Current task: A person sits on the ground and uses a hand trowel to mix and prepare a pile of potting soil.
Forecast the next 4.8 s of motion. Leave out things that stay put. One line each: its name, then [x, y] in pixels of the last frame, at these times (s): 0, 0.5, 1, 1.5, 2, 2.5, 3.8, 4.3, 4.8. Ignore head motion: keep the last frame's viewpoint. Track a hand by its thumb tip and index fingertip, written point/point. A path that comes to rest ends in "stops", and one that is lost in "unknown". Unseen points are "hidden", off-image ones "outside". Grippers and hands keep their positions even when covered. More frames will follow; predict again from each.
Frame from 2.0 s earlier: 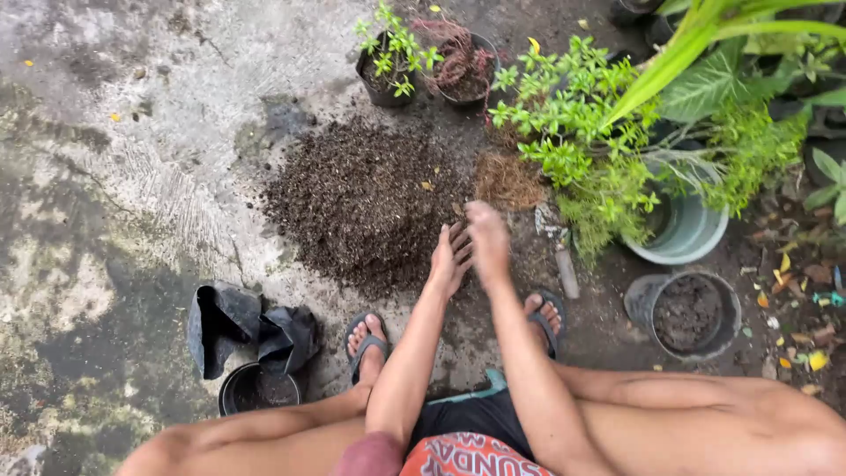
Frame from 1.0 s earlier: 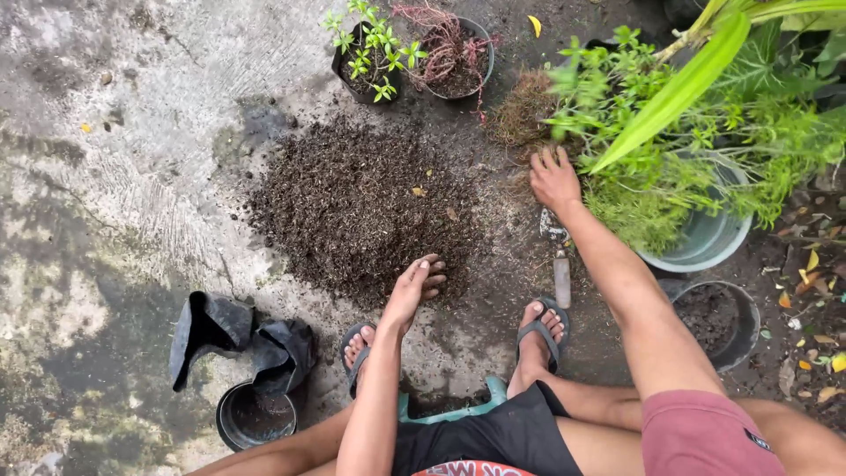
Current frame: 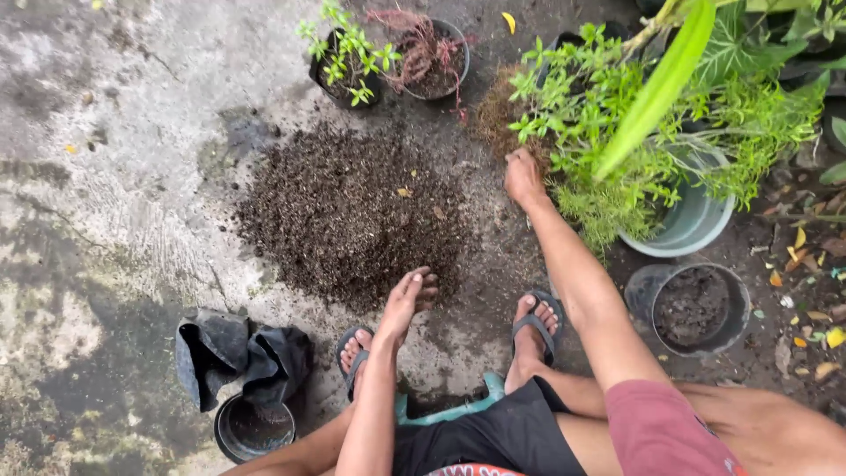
metal hand trowel with grey handle: [557, 243] [557, 243] [555, 270] [530, 265] [458, 251] [406, 285] [448, 240] [472, 195] [435, 169]
clump of brown fibrous roots: [509, 116] [518, 133] stops
crumpled black plastic grow bag: [276, 362] [276, 362] [276, 362] [276, 362] [276, 362] [276, 362] [276, 386] [256, 367] [259, 365]
left hand: [419, 277]/[428, 269] [420, 271]/[429, 261] [429, 271]/[438, 259] [401, 266]/[409, 253] [348, 309]/[355, 295] [325, 321]/[326, 306] [316, 334]/[312, 331] [294, 339]/[286, 335] [293, 338]/[283, 328]
right hand: [511, 151]/[509, 154] [555, 247]/[561, 240] [563, 255]/[551, 267] [521, 269]/[539, 266] [456, 260]/[469, 247] [425, 288]/[430, 272] [467, 236]/[482, 220] [485, 208]/[499, 194] [463, 189]/[466, 169]

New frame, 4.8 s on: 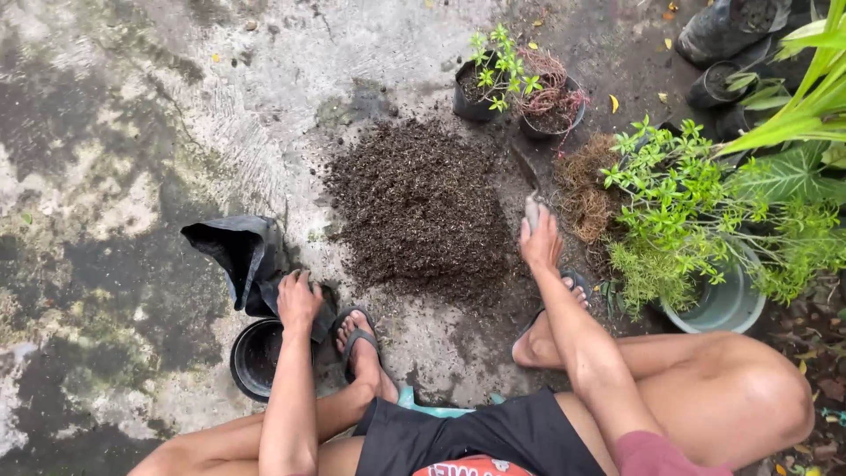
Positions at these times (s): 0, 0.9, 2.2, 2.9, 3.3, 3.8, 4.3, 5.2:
metal hand trowel with grey handle: [531, 188] [534, 186] [469, 130] [458, 137] [408, 107] [442, 164] [445, 121] [401, 118]
crumpled black plastic grow bag: [286, 294] [279, 299] [278, 311] [281, 313] [270, 315] [275, 316] [274, 319] [284, 315]
left hand: [315, 285]/[309, 273] [314, 293]/[304, 287] [321, 298]/[311, 289] [317, 300]/[309, 295] [310, 303]/[304, 301] [313, 300]/[306, 298] stops
right hand: [528, 218]/[537, 203] [537, 215]/[546, 195] [477, 165]/[484, 139] [482, 169]/[478, 147] [434, 134]/[427, 113] [476, 176]/[458, 161] [471, 154]/[463, 129] [433, 141]/[427, 117]

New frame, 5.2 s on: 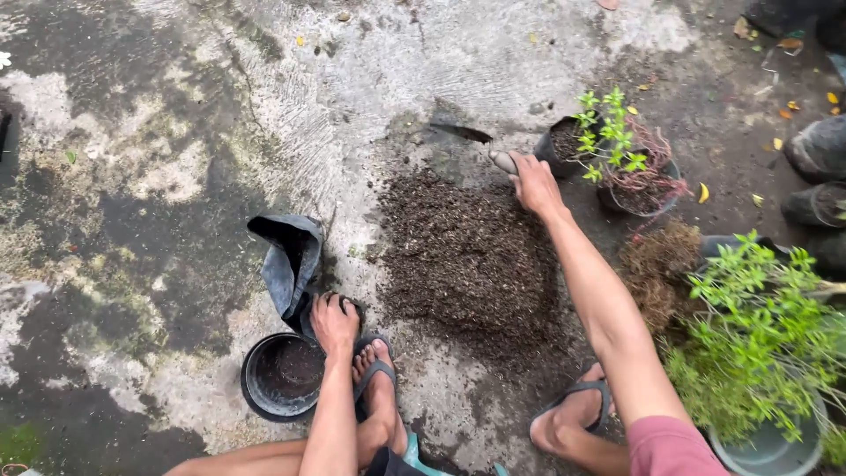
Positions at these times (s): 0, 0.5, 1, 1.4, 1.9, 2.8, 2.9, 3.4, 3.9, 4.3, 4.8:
metal hand trowel with grey handle: [484, 144] [465, 183] [527, 180] [470, 176] [442, 145] [438, 170] [431, 150] [450, 186] [392, 220] [428, 203] [409, 331]
left hand: [346, 303]/[341, 299] [343, 303]/[340, 299] [344, 305]/[340, 302] [344, 300]/[340, 296] [344, 300]/[327, 284] [347, 299]/[334, 286] [346, 299]/[333, 286] [345, 296]/[332, 285] [344, 292]/[329, 277] [347, 297]/[335, 285] [342, 303]/[340, 297]
right hand: [511, 177]/[511, 151] [507, 188]/[494, 175] [563, 211]/[551, 186] [515, 189]/[500, 170] [471, 167]/[464, 146] [480, 167]/[463, 157] [470, 160]/[457, 144] [500, 176]/[476, 173] [432, 190]/[408, 200] [478, 186]/[453, 193] [423, 366]/[426, 339]

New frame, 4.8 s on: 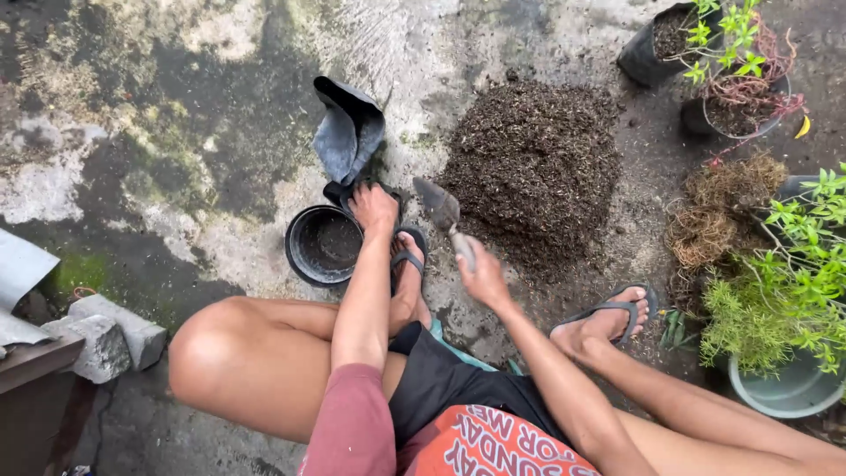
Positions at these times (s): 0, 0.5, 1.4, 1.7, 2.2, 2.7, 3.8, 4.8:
metal hand trowel with grey handle: [448, 221] [470, 223] [459, 252] [487, 241] [495, 247] [548, 253] [587, 276] [613, 274]
left hand: [381, 192]/[378, 187] [385, 195]/[383, 193] [390, 194]/[386, 187] [394, 192]/[390, 184] [405, 190]/[402, 177] [418, 193]/[416, 185] stops
right hand: [457, 255]/[463, 231] [468, 260]/[481, 238] [470, 291]/[474, 267] [498, 282]/[506, 257] [522, 285]/[524, 262] [582, 277]/[586, 260] [623, 284]/[621, 267] [582, 287]/[596, 297]

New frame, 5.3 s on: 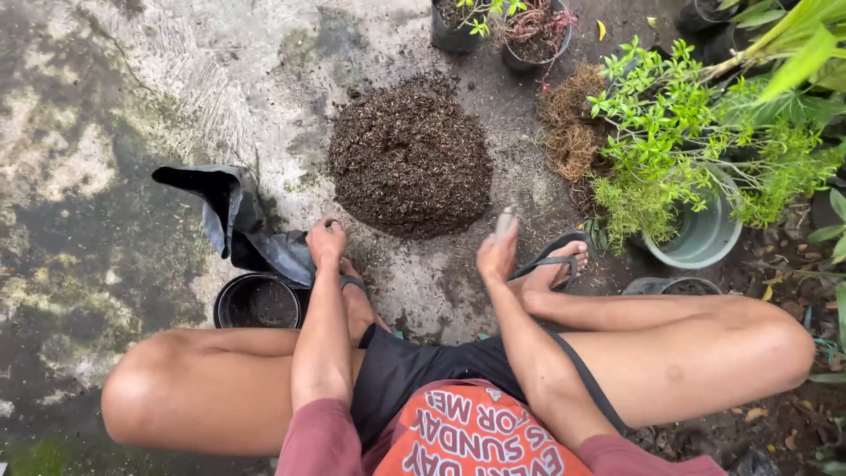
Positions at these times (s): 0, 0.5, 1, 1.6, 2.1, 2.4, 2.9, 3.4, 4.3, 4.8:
metal hand trowel with grey handle: [509, 205] [509, 164] [468, 98] [452, 63] [466, 86] [425, 57] [456, 94] [485, 95] [504, 158] [500, 161]
open black plastic grow bag: [221, 201] [221, 201] [221, 201] [221, 201] [221, 201] [221, 201] [224, 181] [236, 220] [224, 219] [219, 239]
left hand: [335, 225]/[336, 224] [335, 228]/[335, 227] [337, 239]/[338, 235] [335, 227]/[335, 226] [322, 223]/[321, 218] [303, 208]/[297, 193] [267, 223]/[229, 195] [265, 239]/[263, 237] [258, 242]/[264, 241] [261, 250]/[266, 250]
right hand: [490, 235]/[516, 218] [500, 200]/[517, 177] [481, 132]/[482, 106] [470, 106]/[470, 77] [495, 116]/[486, 88] [451, 92]/[446, 63] [490, 121]/[480, 94] [506, 133]/[505, 104] [509, 176]/[512, 176] [504, 180]/[508, 181]

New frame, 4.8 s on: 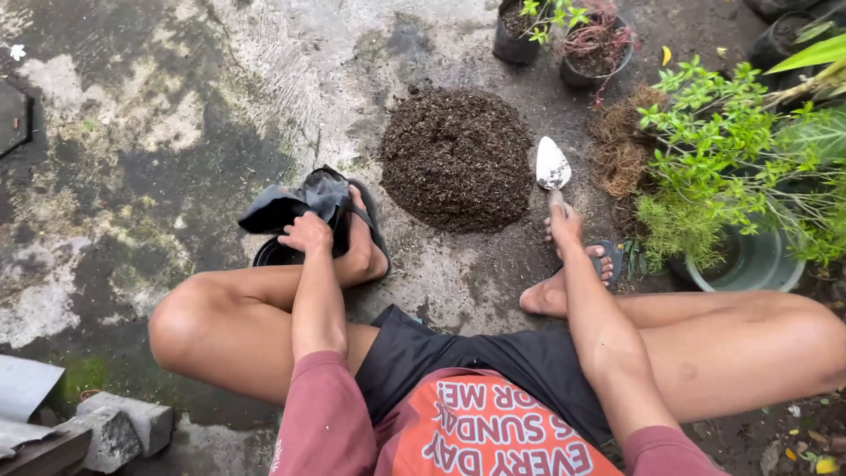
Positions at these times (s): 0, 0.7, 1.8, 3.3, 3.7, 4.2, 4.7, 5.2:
metal hand trowel with grey handle: [554, 181] [557, 181] [538, 199] [481, 167] [491, 174] [511, 166] [502, 181] [514, 154]
left hand: [311, 226]/[314, 227] [294, 216]/[296, 220] [419, 216]/[416, 230] [515, 290]/[507, 283] [503, 284]/[495, 277] [506, 284]/[495, 281] [510, 285]/[499, 283] [514, 287]/[504, 284]
right hand: [554, 200]/[558, 202] [559, 198]/[559, 203] [523, 222]/[529, 221] [518, 197]/[507, 176] [515, 197]/[507, 183] [539, 197]/[536, 171] [527, 210]/[523, 191] [541, 181]/[534, 158]

